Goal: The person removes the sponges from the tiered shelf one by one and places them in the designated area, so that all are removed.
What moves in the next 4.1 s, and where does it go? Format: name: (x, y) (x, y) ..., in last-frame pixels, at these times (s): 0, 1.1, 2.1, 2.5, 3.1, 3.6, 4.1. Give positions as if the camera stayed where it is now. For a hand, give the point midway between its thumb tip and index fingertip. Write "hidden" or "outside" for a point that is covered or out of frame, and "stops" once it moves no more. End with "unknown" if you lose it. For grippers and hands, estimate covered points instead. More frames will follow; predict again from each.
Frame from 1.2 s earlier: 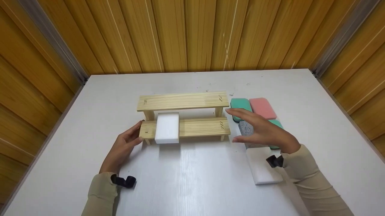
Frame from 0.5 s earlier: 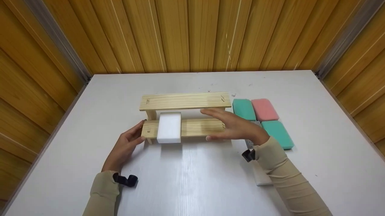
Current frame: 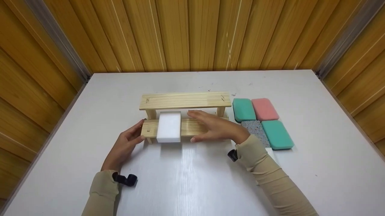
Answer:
white rectangular sponge: (169, 127) (170, 127) (173, 132) (176, 132) (188, 131) (198, 129) (209, 128)
right hand: (193, 128) (178, 129) (182, 135) (185, 136) (196, 133) (207, 132) (219, 132)

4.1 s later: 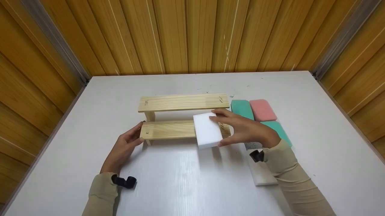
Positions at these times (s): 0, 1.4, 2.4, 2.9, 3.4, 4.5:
white rectangular sponge: (208, 130) (257, 133) (283, 149) (291, 156) (294, 162) (291, 165)
right hand: (217, 133) (269, 136) (297, 151) (304, 156) (307, 162) (302, 164)

